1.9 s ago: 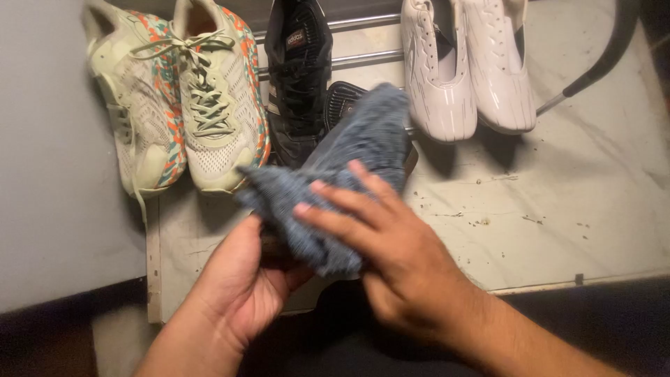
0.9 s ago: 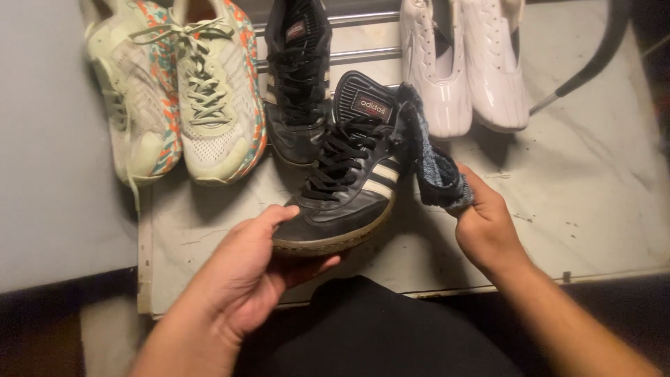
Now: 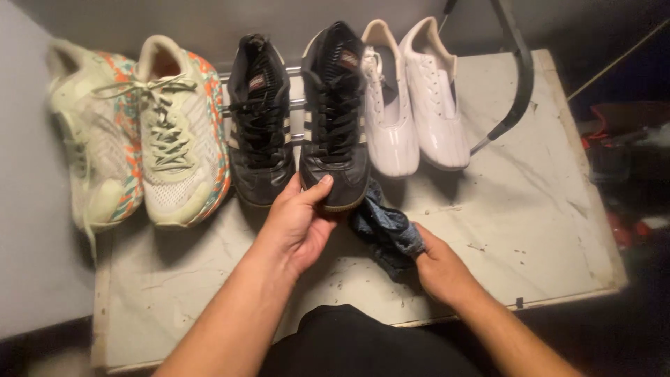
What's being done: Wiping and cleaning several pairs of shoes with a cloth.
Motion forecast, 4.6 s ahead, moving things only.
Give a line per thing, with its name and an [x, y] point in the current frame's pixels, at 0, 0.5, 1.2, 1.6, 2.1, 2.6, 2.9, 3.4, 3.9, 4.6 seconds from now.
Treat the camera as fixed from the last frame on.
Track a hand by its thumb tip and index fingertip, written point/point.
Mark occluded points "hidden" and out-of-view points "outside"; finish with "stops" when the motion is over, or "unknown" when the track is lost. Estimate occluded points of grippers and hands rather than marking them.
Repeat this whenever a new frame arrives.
blue cloth: [385, 232] [381, 233] [387, 236] [395, 241] [419, 226] [431, 208] [449, 204] [453, 145] [338, 199] [355, 192]
black Adidas sneaker: [335, 120] [325, 111] [317, 108] stops
white soccer cleat: [388, 99] [388, 99] [388, 99] [388, 99] [374, 103] [386, 100] [388, 114] [338, 188] [307, 231] [324, 226]
left hand: [331, 175]/[326, 158] [322, 161]/[313, 148] [339, 158]/[348, 179] [368, 156]/[375, 166] [377, 127]/[389, 141] [397, 115]/[397, 145] [391, 154]/[370, 158] [313, 236]/[280, 208] [316, 257]/[304, 215] [319, 253]/[300, 210]
right hand: [417, 254]/[388, 227] [404, 248]/[388, 231] [403, 243]/[392, 243] [407, 248]/[403, 248] [439, 209]/[433, 220] [456, 181]/[442, 188] [483, 169]/[467, 175] [448, 156]/[458, 139] [353, 243]/[316, 181] [361, 219]/[361, 183]

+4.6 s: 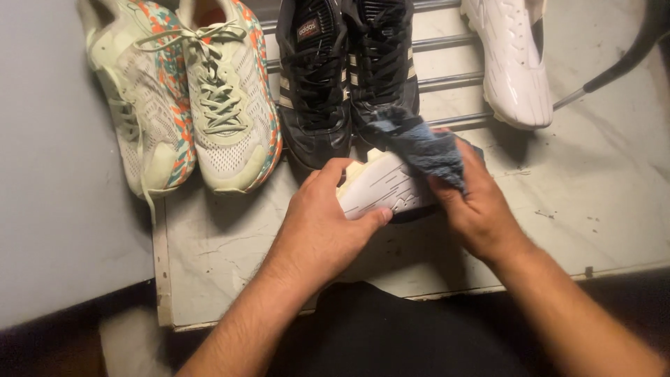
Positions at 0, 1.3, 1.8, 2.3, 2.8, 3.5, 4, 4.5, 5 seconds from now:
blue cloth: [424, 149] [396, 165] [445, 131] [399, 165] [377, 170] [491, 116] [377, 171] [400, 163] [442, 125]
white soccer cleat: [387, 186] [356, 200] [397, 187] [352, 192] [351, 208] [401, 195] [384, 189] [361, 203] [385, 184]
left hand: [384, 215]/[359, 170] [382, 209]/[363, 167] [378, 218]/[356, 175] [377, 210]/[358, 182] [370, 215]/[372, 178] [351, 180]/[357, 176] [351, 168]/[374, 157] [333, 189]/[374, 198] [339, 184]/[373, 194]
right hand: [434, 178]/[429, 138] [401, 187]/[381, 145] [458, 155]/[450, 152] [423, 215]/[402, 157] [420, 216]/[371, 163] [506, 137]/[495, 162] [383, 220]/[350, 170] [417, 199]/[385, 150] [449, 160]/[451, 117]

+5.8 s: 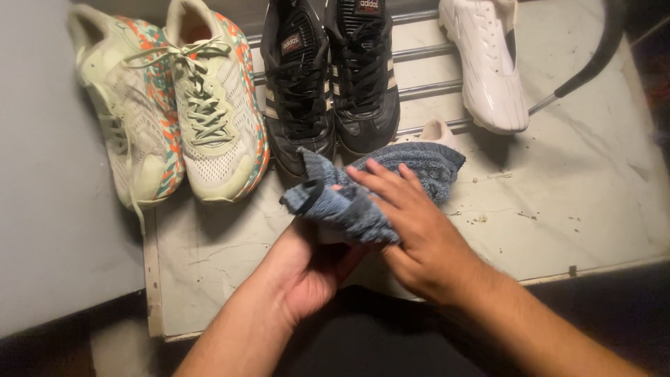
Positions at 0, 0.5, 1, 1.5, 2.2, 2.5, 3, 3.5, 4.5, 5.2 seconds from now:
blue cloth: [366, 194] [419, 151] [399, 164] [383, 184] [433, 147] [403, 162] [386, 167] [428, 129] [510, 158] [461, 207]
white soccer cleat: [351, 228] [363, 201] [360, 206] [353, 227] [369, 195] [354, 202] [341, 212] [370, 197] [452, 141] [448, 53]
left hand: [342, 193]/[352, 187] [325, 188]/[363, 204] [330, 188]/[363, 206] [338, 189]/[365, 200] [325, 190]/[358, 205] [324, 191]/[358, 204] [320, 188]/[358, 204] [333, 193]/[361, 207] [414, 213]/[404, 189] [453, 126]/[422, 124]
right hand: [391, 243]/[345, 190] [452, 196]/[424, 139] [418, 207]/[393, 148] [413, 241]/[366, 179] [444, 183]/[446, 133] [422, 210]/[397, 143] [404, 210]/[374, 140] [442, 148]/[437, 139] [520, 163]/[505, 176] [471, 186]/[462, 202]

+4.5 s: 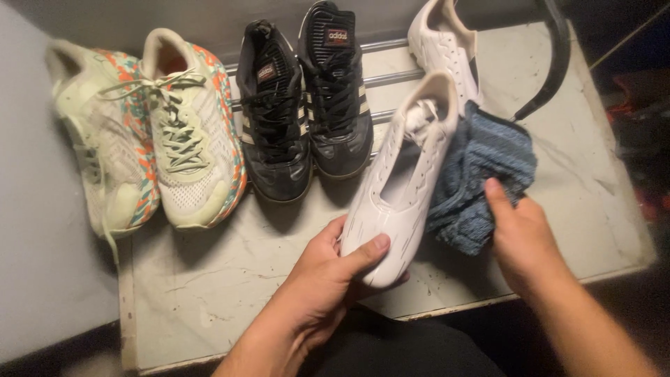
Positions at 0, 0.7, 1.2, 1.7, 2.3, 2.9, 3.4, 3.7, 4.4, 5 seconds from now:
blue cloth: [482, 178] [440, 225] [442, 230] [446, 224] [456, 233] [486, 222] [527, 183] [535, 161] [528, 125] [408, 178]
white soccer cleat: [403, 180] [410, 87] [408, 82] [409, 72] [397, 76] stops
white soccer cleat: [445, 50] [445, 50] [445, 50] [445, 50] [445, 50] [479, 61] [479, 63] [475, 107] [377, 149] [305, 205]
left hand: [386, 239]/[380, 212] [424, 150]/[398, 147] [422, 154]/[392, 148] [410, 141]/[397, 139] [451, 153]/[458, 172] [474, 120]/[483, 139] [456, 119]/[471, 139] [411, 167]/[405, 191] [317, 218]/[296, 208] [316, 247]/[302, 225]
right hand: [490, 183]/[479, 195] [448, 205]/[441, 220] [447, 209]/[440, 225] [456, 207]/[447, 223] [477, 223]/[462, 222] [507, 215]/[496, 214] [563, 175]/[557, 158] [573, 147]/[565, 133] [549, 127]/[552, 100] [416, 203]/[398, 171]

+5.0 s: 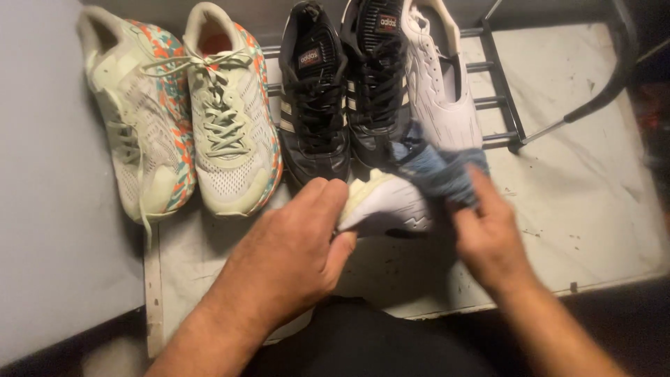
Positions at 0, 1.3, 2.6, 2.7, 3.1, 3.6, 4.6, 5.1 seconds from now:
blue cloth: [445, 173] [418, 171] [418, 167] [421, 167] [419, 164] [429, 158] [418, 152] [432, 154]
white soccer cleat: [393, 204] [383, 196] [394, 191] [394, 192] [399, 193] [404, 193] [386, 187] [394, 180]
left hand: [352, 239]/[340, 216] [402, 209]/[353, 179] [414, 209]/[369, 170] [414, 208]/[368, 169] [414, 210]/[371, 173] [418, 205]/[374, 168] [417, 203]/[370, 179] [423, 197]/[376, 173]
right hand: [452, 198]/[434, 164] [439, 200]/[419, 164] [442, 193]/[420, 167] [442, 193]/[420, 166] [444, 192]/[420, 167] [450, 182]/[426, 162] [442, 180]/[414, 170] [452, 174]/[420, 175]

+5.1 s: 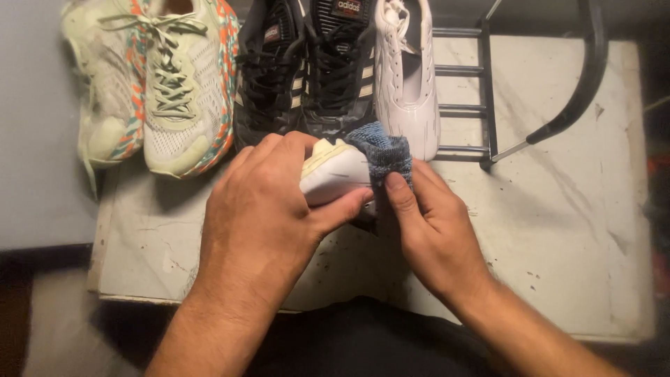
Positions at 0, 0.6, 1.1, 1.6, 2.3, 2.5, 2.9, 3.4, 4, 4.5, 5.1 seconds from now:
blue cloth: [381, 153] [316, 142] [396, 152] [376, 139] [396, 147] [404, 146] [392, 146] [361, 140] [398, 153] [376, 146] [359, 165]
white soccer cleat: [340, 174] [326, 194] [349, 172] [339, 169] [351, 174] [360, 176] [350, 172] [328, 173] [354, 179] [335, 174] [312, 186]
left hand: [364, 196]/[318, 162] [360, 189]/[321, 151] [368, 191]/[322, 156] [368, 191]/[320, 154] [372, 193]/[322, 157] [374, 186]/[325, 153] [372, 189]/[324, 157] [354, 195]/[313, 170] [366, 193]/[313, 168] [365, 192]/[315, 164] [321, 190]/[290, 191]
right hand: [391, 176]/[371, 174] [357, 182]/[324, 155] [408, 175]/[387, 159] [385, 162]/[371, 186] [406, 166]/[392, 183] [417, 163]/[401, 181] [402, 166]/[390, 187] [381, 171]/[361, 167] [414, 172]/[397, 174] [391, 171]/[371, 170] [383, 196]/[368, 175]

